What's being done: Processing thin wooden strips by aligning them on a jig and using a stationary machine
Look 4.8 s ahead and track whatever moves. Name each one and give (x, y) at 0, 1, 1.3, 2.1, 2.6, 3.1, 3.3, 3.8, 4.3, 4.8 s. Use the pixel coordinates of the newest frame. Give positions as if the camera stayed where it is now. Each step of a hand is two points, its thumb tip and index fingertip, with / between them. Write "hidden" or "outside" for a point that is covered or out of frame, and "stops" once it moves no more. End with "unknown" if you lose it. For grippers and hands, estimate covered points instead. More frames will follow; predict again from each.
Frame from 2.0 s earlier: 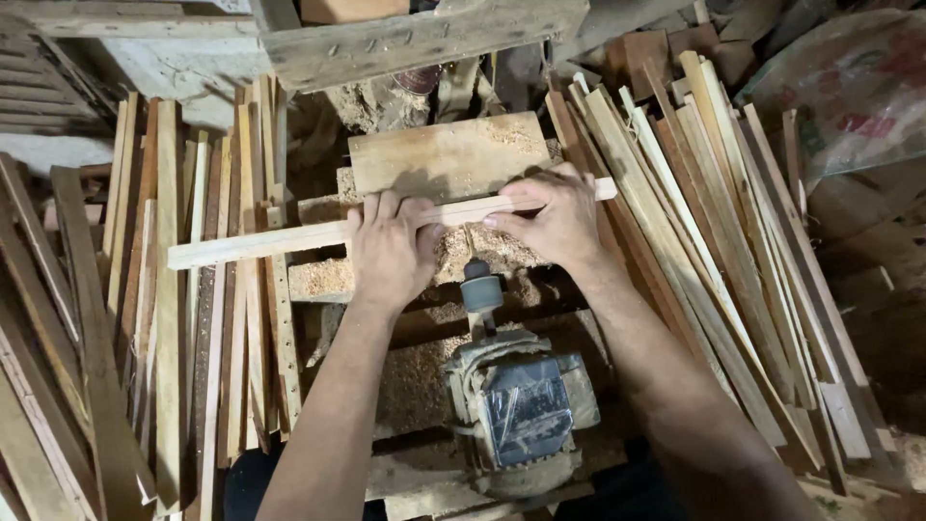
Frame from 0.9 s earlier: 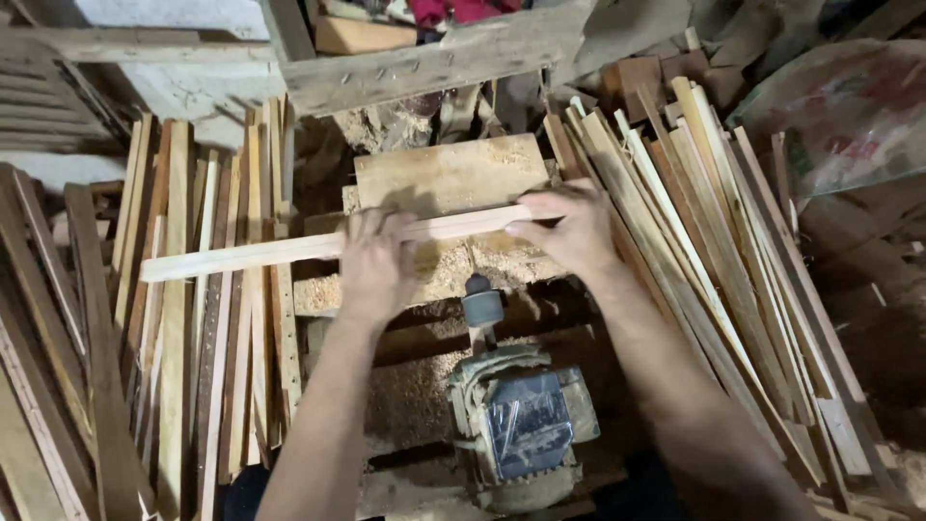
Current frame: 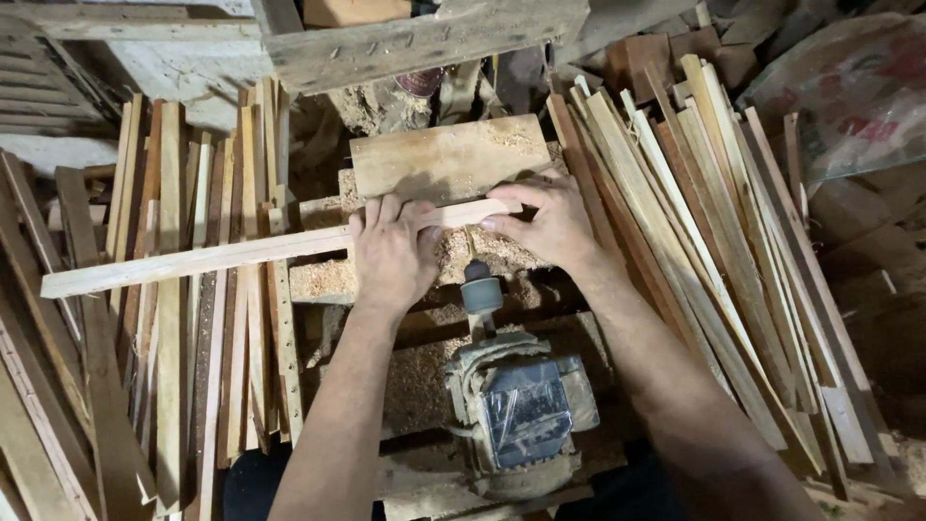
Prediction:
wide pale pinkish wooden strip: (297, 243) (274, 247) (272, 248) (250, 250) (242, 253) (242, 259) (242, 259) (235, 308) (167, 401) outside
left hand: (437, 236)/(428, 215) (439, 237)/(429, 211) (435, 234)/(428, 216) (426, 228)/(420, 213) (441, 235)/(430, 215) (442, 240)/(430, 222) (441, 242)/(433, 224) (290, 293)/(271, 281) (161, 319)/(156, 330) outside/(15, 380)
right hand: (486, 228)/(490, 201) (484, 225)/(490, 199) (488, 224)/(493, 200) (482, 215)/(479, 195) (479, 227)/(480, 205) (484, 232)/(484, 210) (483, 234)/(482, 210) (488, 209)/(481, 180) (137, 467)/(156, 414) (56, 438)/(30, 424)

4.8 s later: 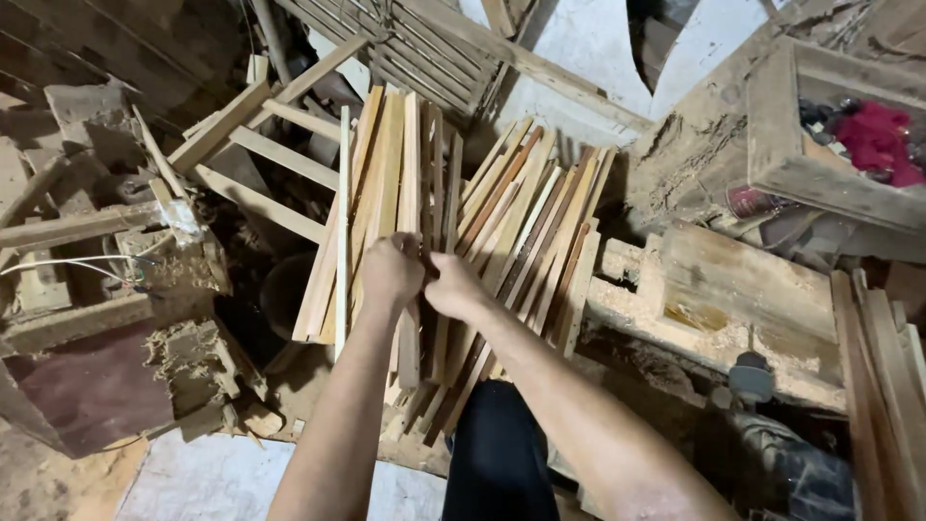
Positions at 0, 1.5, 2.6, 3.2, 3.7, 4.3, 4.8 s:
thin light tan wooden strip: hidden hidden hidden outside outside (873, 376) (846, 353)
left hand: (415, 249)/(414, 248) outside outside outside outside (796, 340)/(786, 317) (701, 309)/(699, 299)
right hand: (429, 296)/(413, 279) outside outside outside outside (862, 373)/(848, 363) (776, 343)/(781, 320)

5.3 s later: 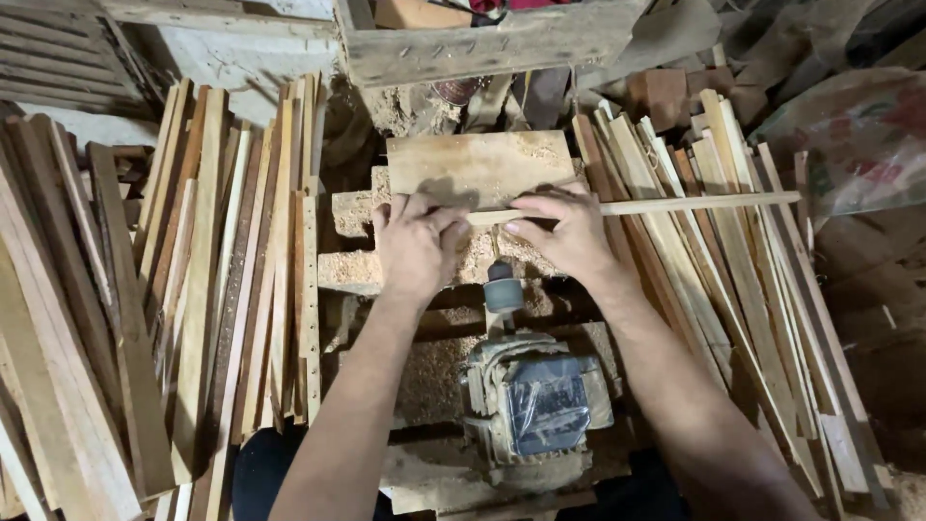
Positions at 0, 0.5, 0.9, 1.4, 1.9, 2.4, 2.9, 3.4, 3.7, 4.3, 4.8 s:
thin light tan wooden strip: (593, 210) (610, 210) (617, 212) (616, 212) (616, 212) (615, 214) (608, 214) (605, 215) (604, 217) (598, 216) (597, 216)

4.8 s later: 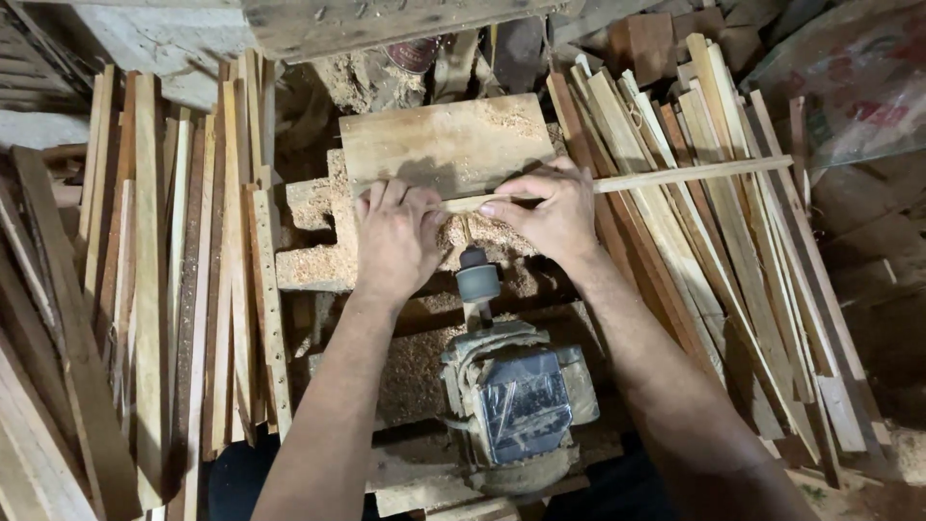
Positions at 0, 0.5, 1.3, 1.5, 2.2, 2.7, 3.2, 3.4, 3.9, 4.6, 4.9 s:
thin light tan wooden strip: (576, 188) (573, 188) (560, 189) (552, 190) (519, 194) (502, 199) (498, 199) (497, 200) (488, 197) (478, 202) (475, 205)
left hand: (439, 220)/(434, 210) (437, 215)/(434, 205) (429, 216)/(425, 205) (421, 213)/(418, 203) (421, 212)/(419, 202) (443, 215)/(439, 203) (442, 213)/(438, 205) stops
right hand: (483, 207)/(497, 195) (487, 205)/(498, 194) (494, 208)/(506, 190) (504, 206)/(518, 188) (512, 204)/(526, 184) (499, 205)/(512, 193) (496, 208)/(511, 194) (497, 208)/(511, 194) (493, 206)/(510, 185) (481, 209)/(492, 196) (482, 213)/(492, 200)

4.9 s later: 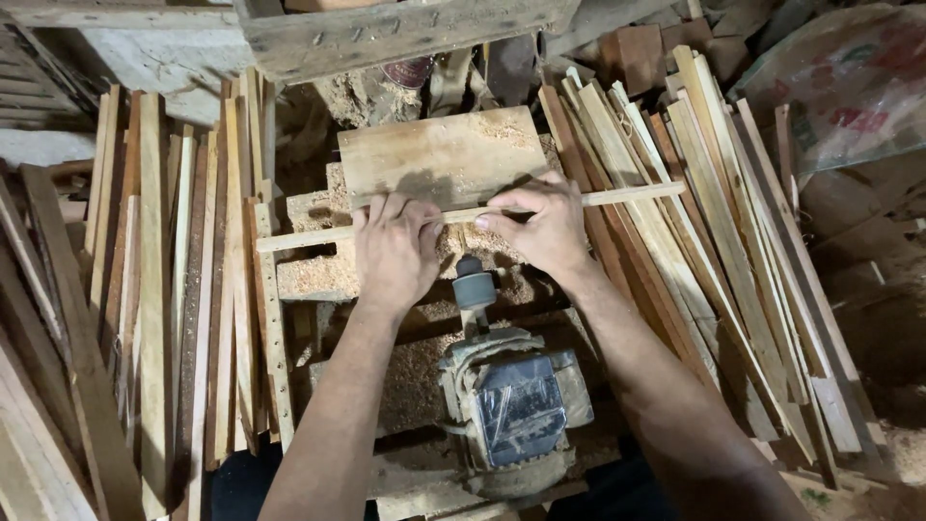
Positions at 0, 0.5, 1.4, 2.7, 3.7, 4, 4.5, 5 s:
thin light tan wooden strip: (472, 214) (453, 211) (441, 212) (412, 216) (409, 220) (389, 222) (386, 226) (380, 223)
right hand: (478, 222)/(487, 209) (486, 217)/(496, 201) (487, 214)/(501, 193) (483, 212)/(495, 197) stops

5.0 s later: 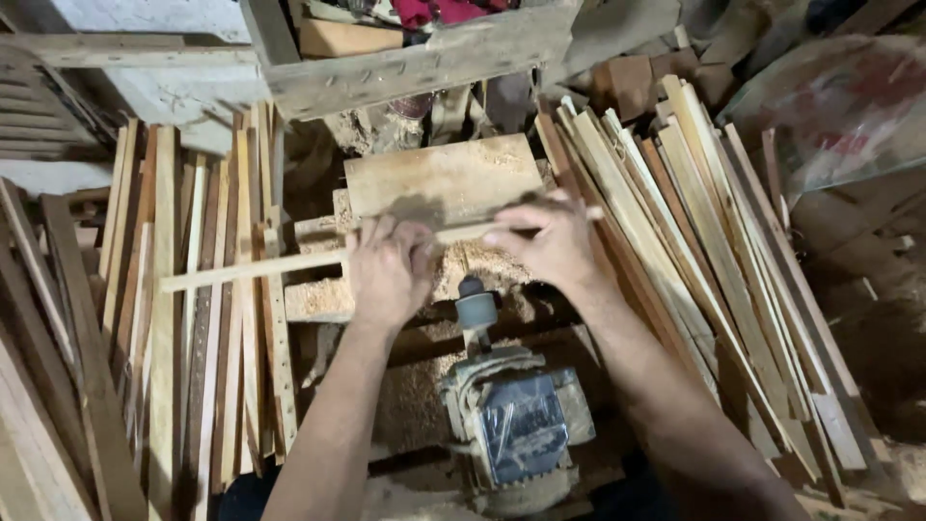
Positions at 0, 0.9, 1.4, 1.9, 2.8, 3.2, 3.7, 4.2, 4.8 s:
thin light tan wooden strip: (385, 247) (293, 266) (291, 269) (287, 271) (272, 274) (258, 277) (252, 279) (247, 279) (264, 296)
left hand: (430, 248)/(427, 240) (437, 244)/(436, 235) (440, 249)/(437, 238) (436, 248)/(436, 239) (439, 253)/(436, 243) (428, 249)/(434, 233) (436, 249)/(435, 239) (435, 252)/(435, 243) (318, 276)/(317, 264)
right hand: (478, 237)/(491, 222) (490, 241)/(492, 227) (493, 251)/(496, 237) (490, 244)/(494, 229) (474, 249)/(476, 232) (476, 245)/(475, 228) (471, 247)/(472, 232) (474, 249)/(472, 234) (485, 242)/(483, 206)

